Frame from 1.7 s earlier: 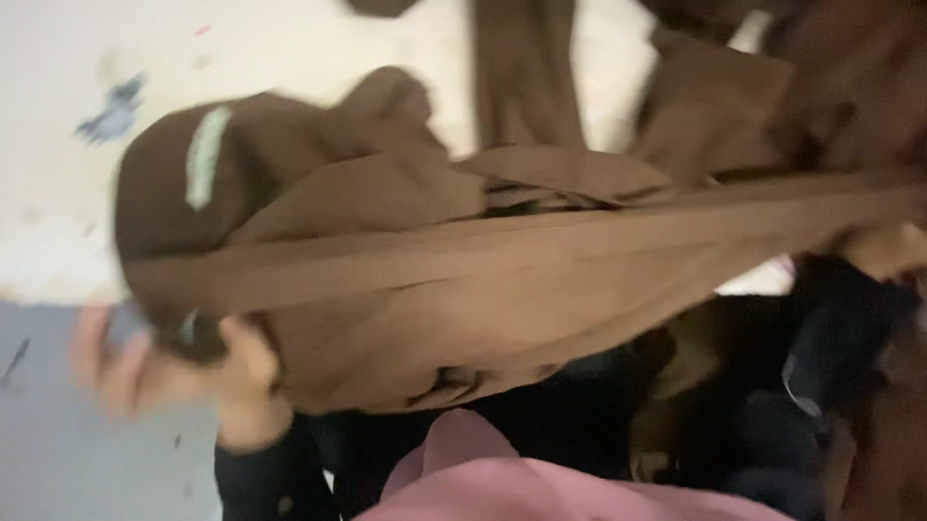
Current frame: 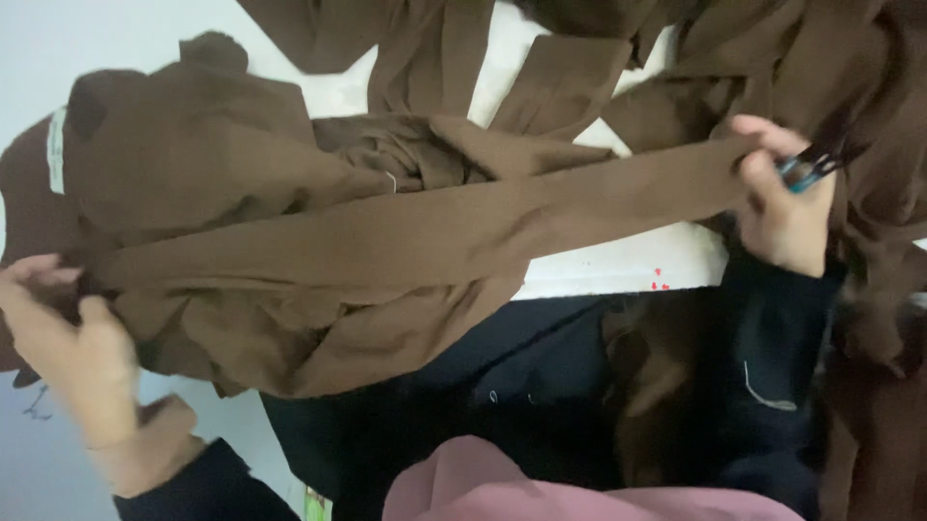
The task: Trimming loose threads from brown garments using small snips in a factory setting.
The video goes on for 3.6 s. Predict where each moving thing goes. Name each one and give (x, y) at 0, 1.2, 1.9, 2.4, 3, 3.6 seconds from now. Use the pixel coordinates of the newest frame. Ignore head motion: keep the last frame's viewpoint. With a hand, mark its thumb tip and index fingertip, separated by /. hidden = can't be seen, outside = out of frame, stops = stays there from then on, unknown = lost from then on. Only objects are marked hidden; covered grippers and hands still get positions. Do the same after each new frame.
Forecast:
brown collared garment: (297, 239) (252, 245) stops
small teal thread snips: (814, 162) (561, 345) (537, 348) (534, 346) (537, 353) (572, 361)
left hand: (89, 315)/(60, 272) (504, 349)/(491, 358) (498, 357)/(491, 360) (479, 362)/(484, 379) (476, 360)/(484, 382) (485, 370)/(488, 385)
right hand: (748, 161)/(741, 145) (556, 364)/(570, 311) (538, 354)/(553, 331) (522, 356)/(530, 331) (523, 361)/(528, 324) (531, 388)/(549, 313)

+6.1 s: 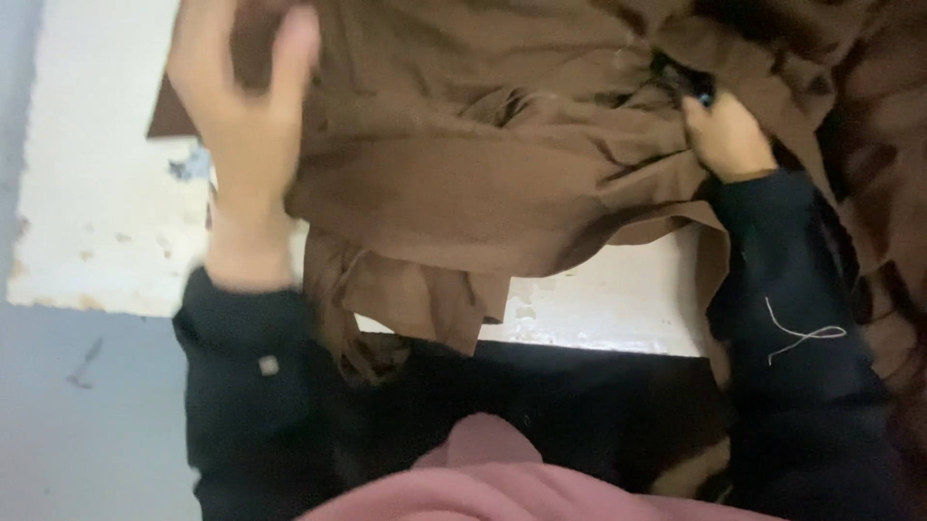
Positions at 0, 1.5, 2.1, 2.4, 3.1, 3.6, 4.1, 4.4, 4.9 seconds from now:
brown collared garment: (478, 145) (463, 268) (483, 235) (463, 262) (445, 284) (460, 278) (448, 267) (448, 248) (469, 267)
small teal thread snips: (692, 85) (469, 492) (569, 298) (583, 314) (463, 415) (467, 459) (687, 330) (624, 337) (777, 342)
left hand: (296, 12)/outside (336, 203)/(349, 168) (400, 353)/(378, 298) (416, 362)/(414, 363) (409, 427)/(427, 436) (354, 468)/(365, 469) (275, 322)/(289, 298) (284, 312)/(283, 354) (277, 390)/(292, 400)
right hand: (687, 99)/(706, 112) (482, 453)/(443, 433) (549, 271)/(548, 264) (561, 279)/(554, 268) (473, 417)/(481, 432) (452, 490)/(435, 465) (667, 289)/(697, 263) (601, 283)/(601, 263) outside

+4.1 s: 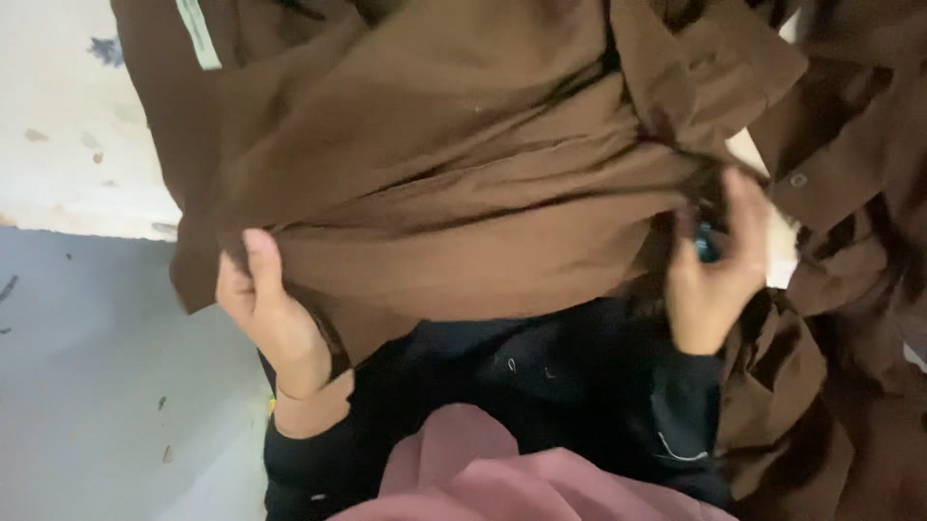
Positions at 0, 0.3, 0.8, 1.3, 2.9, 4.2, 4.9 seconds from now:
brown collared garment: (463, 166) (457, 152) (491, 157) (513, 151) (591, 218) (627, 116) (606, 88)
small teal thread snips: (707, 243) (657, 244) (812, 244) outside outside hidden (424, 24)
left hand: (250, 234)/(264, 208) (261, 222)/(261, 274) (260, 311)/(276, 327) (322, 362)/(276, 333) (324, 147)/(272, 134) (240, 133)/(240, 78) (383, 102)/(310, 26)
right hand: (688, 202)/(727, 170) (633, 187)/(639, 161) outside outside outside outside (442, 31)/outside

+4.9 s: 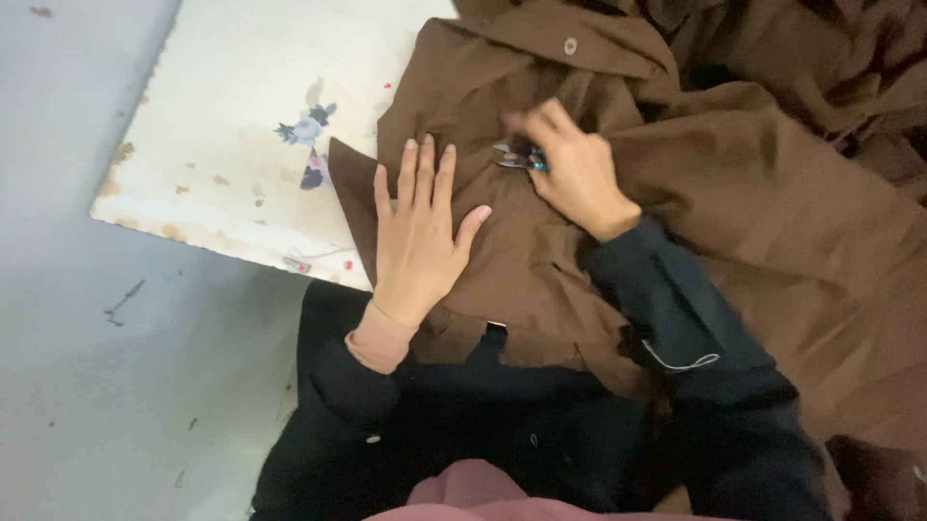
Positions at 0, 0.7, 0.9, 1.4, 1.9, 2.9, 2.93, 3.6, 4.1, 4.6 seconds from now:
brown collared garment: (652, 217) (680, 267) (698, 265) (647, 271) (655, 283) (628, 323) (627, 325) (600, 302) (597, 293) (605, 298)
small teal thread snips: (521, 156) (591, 422) (574, 286) (624, 366) (588, 343) (638, 452) (654, 435) (663, 284) stops
left hand: (489, 205)/(449, 149) (426, 201)/(387, 144) (570, 225)/(498, 125) (286, 291)/(295, 291) (434, 275)/(430, 246) (428, 128)/(453, 134) (427, 132)/(453, 135) (482, 296)/(489, 298) (459, 269)/(475, 279) (422, 287)/(448, 302)
right hand: (532, 162)/(512, 128) (569, 383)/(552, 356) (576, 288)/(568, 230) (587, 323)/(576, 325) (572, 350)/(548, 329) (611, 407)/(600, 398) (631, 393)/(625, 389) (653, 260)/(642, 247) stops

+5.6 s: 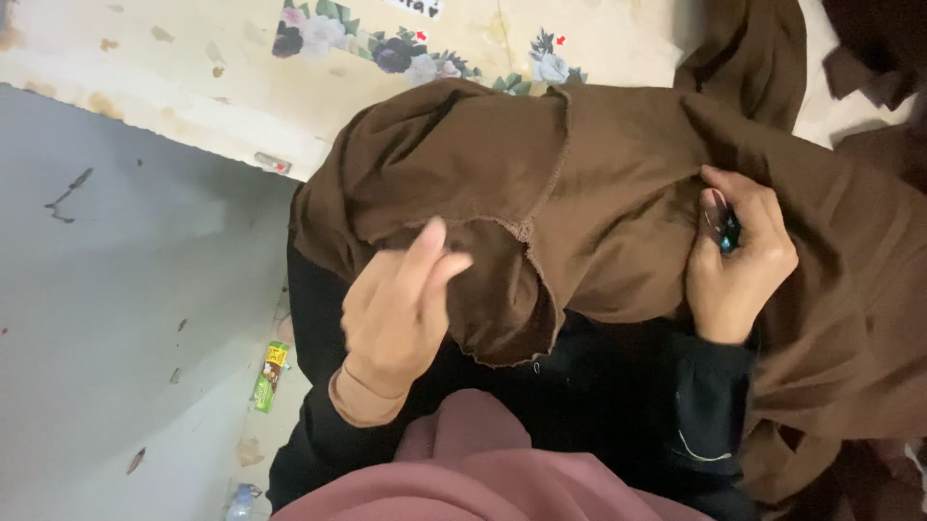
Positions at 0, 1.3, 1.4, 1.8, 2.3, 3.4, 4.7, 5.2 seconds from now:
brown collared garment: (637, 239) (654, 252) (652, 248) (639, 242) (656, 249) (636, 244) (618, 237) (638, 249)
small teal thread snips: (723, 221) (526, 291) (490, 253) (477, 234) (532, 262) (509, 273) (478, 217) (582, 217)
left hand: (455, 256)/(441, 240) (468, 283)/(482, 288) (469, 290)/(482, 292) (472, 303)/(487, 302) (446, 263)/(449, 252) (445, 197)/(470, 252) (429, 194)/(459, 225) (426, 193)/(453, 223)
right hand: (718, 185)/(705, 174) (558, 298)/(496, 272) (519, 259)/(476, 257) (499, 237)/(477, 246) (545, 276)/(499, 249) (471, 224)/(461, 221) (456, 218)/(459, 202) (566, 236)/(579, 180)

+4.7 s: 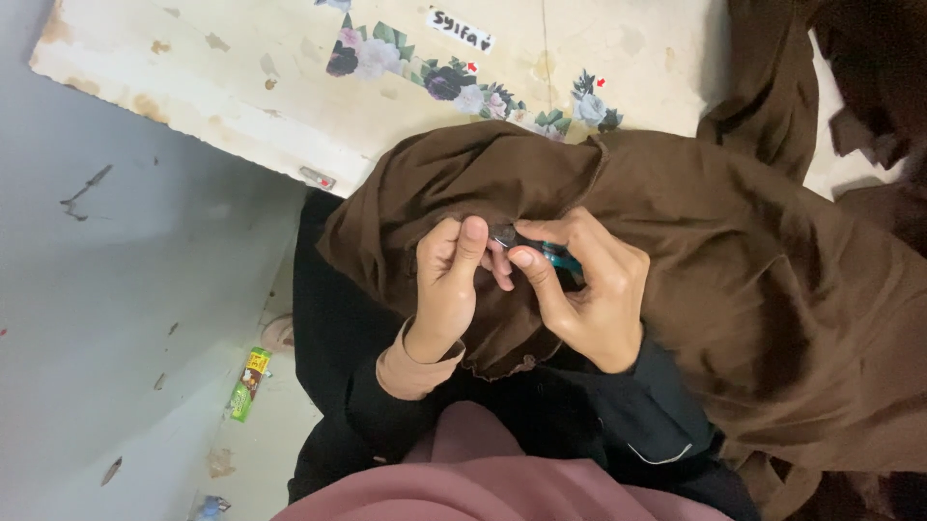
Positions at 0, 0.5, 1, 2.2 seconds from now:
brown collared garment: (659, 275) (679, 288) (747, 290) (835, 438)
small teal thread snips: (533, 249) (634, 256) (701, 226) (765, 285)
left hand: (472, 220)/(496, 251) (469, 218)/(491, 249) (520, 287)/(514, 265) (741, 444)/(620, 454)
right hand: (513, 249)/(514, 233) (621, 274)/(629, 220) (683, 229)/(680, 197) (733, 287)/(693, 232)

